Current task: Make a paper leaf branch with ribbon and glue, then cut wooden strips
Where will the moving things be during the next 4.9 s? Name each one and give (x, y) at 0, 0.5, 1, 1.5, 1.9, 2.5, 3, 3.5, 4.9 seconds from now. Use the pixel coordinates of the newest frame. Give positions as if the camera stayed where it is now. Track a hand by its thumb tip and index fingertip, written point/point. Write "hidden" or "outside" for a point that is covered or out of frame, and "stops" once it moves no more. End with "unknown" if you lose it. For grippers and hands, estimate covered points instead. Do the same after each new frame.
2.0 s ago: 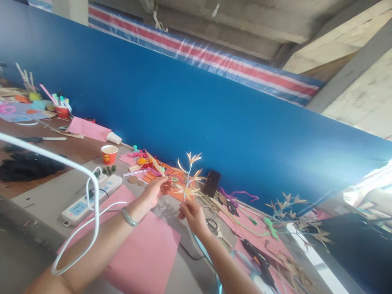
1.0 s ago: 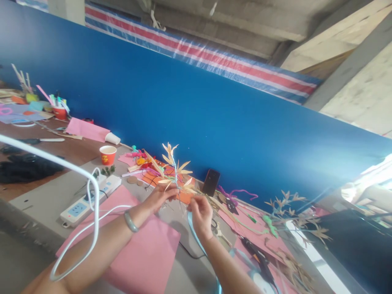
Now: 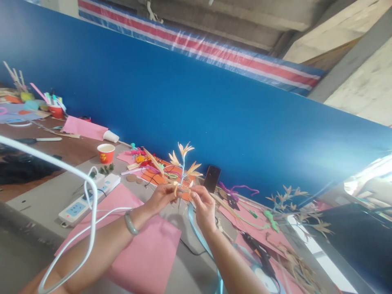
paper leaf branch with blue stem: (183, 169) (179, 168) (180, 170) (177, 168) (181, 168) (185, 171) (188, 171) (193, 172) (181, 170)
left hand: (181, 193)/(179, 199) (179, 189)/(175, 194) (181, 191)/(177, 196) (178, 187)/(175, 192) (179, 189)/(176, 192) (181, 191)/(179, 192) (179, 189)/(180, 192) (179, 191)/(178, 193) (179, 190)/(173, 197)
right hand: (192, 191)/(190, 191) (200, 188)/(198, 188) (192, 189)/(190, 190) (186, 195)/(187, 193) (174, 201)/(176, 205) (174, 201)/(174, 204) (179, 200)/(178, 203) (180, 199)/(181, 203) (174, 203)/(175, 208)

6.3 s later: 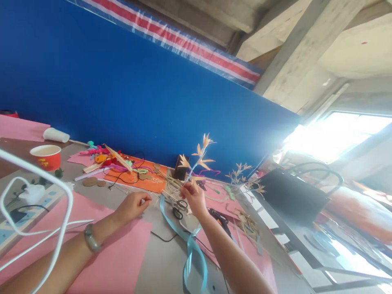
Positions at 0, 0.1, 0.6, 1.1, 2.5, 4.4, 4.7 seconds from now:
paper leaf branch with blue stem: (197, 162) (204, 163) (268, 175) (255, 177) (245, 176) (221, 178) (220, 177)
right hand: (182, 187)/(183, 188) (190, 187)/(191, 187) (244, 185)/(243, 188) (239, 188)/(237, 188) (236, 189)/(234, 188) (232, 191)/(230, 192) (233, 188)/(232, 189)

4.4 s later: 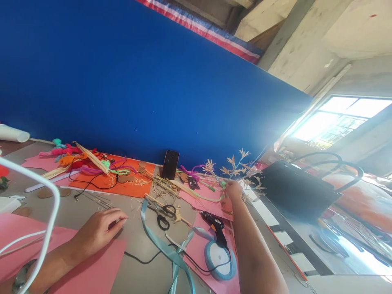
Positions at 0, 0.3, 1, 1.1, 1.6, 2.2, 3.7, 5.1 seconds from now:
left hand: (125, 219)/(126, 223) (124, 218)/(126, 221) (120, 214)/(122, 216) (121, 215)/(124, 218) (123, 216)/(124, 222) (121, 214)/(119, 221) (111, 206)/(110, 219) (120, 208)/(118, 218)
right hand: (228, 187)/(226, 189) (229, 185)/(228, 185) (120, 216)/(127, 227) (122, 217)/(127, 228) (128, 217)/(130, 226) (126, 216)/(127, 228) (126, 213)/(131, 224) (124, 211)/(132, 224)

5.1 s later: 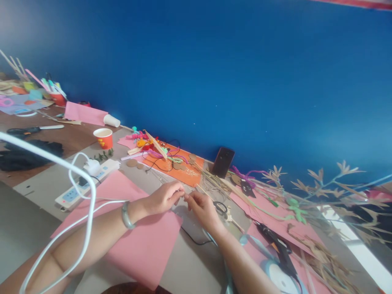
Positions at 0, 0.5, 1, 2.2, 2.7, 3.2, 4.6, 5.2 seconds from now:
left hand: (184, 191)/(181, 199) (177, 183)/(178, 193) (185, 190)/(180, 193) (184, 187)/(181, 194) (186, 193)/(184, 198) (186, 195)/(177, 202) (188, 204)/(182, 202) (186, 208)/(181, 207)
right hand: (185, 194)/(190, 208) (186, 192)/(188, 205) (185, 195)/(189, 199) (196, 190)/(193, 204) (185, 199)/(192, 207) (184, 197)/(194, 204) (184, 201)/(194, 201) (183, 207)/(190, 206)

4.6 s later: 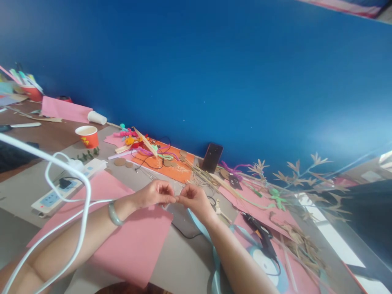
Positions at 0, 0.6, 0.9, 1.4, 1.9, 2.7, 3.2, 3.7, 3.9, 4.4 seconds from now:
left hand: (177, 200)/(171, 198) (174, 204)/(170, 204) (173, 199)/(168, 201) (175, 192)/(172, 194) (176, 198)/(170, 199) (177, 191)/(171, 192) (177, 192)/(171, 196) (171, 182)/(169, 186) (170, 177)/(168, 181) (169, 177)/(167, 187)
right hand: (174, 197)/(183, 197) (171, 203)/(179, 201) (173, 202)/(181, 200) (173, 195)/(183, 196) (172, 197)/(183, 197) (175, 188)/(179, 200) (174, 191)/(179, 202) (187, 183)/(191, 195) (184, 184)/(192, 192) (159, 151)/(162, 155)

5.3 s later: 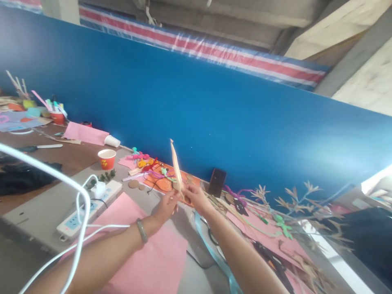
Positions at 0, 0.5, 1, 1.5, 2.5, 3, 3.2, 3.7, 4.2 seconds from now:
dried corn husk: (177, 171) (184, 190) (182, 193) (182, 189) (181, 187) (185, 188) (184, 185) (180, 185) (179, 186)
left hand: (180, 195)/(180, 198) (187, 205)/(187, 215) (186, 211)/(183, 218) (187, 209)/(185, 212) (184, 199)/(179, 198) (182, 198)/(183, 200) (181, 196)/(182, 197) (184, 200)/(181, 198) (185, 204)/(184, 202)
right hand: (181, 187)/(184, 193) (188, 210)/(191, 218) (185, 221)/(189, 224) (185, 213)/(189, 218) (185, 209)/(189, 215) (184, 211)/(186, 214) (187, 208)/(190, 214) (183, 205)/(187, 211) (189, 200)/(190, 205)

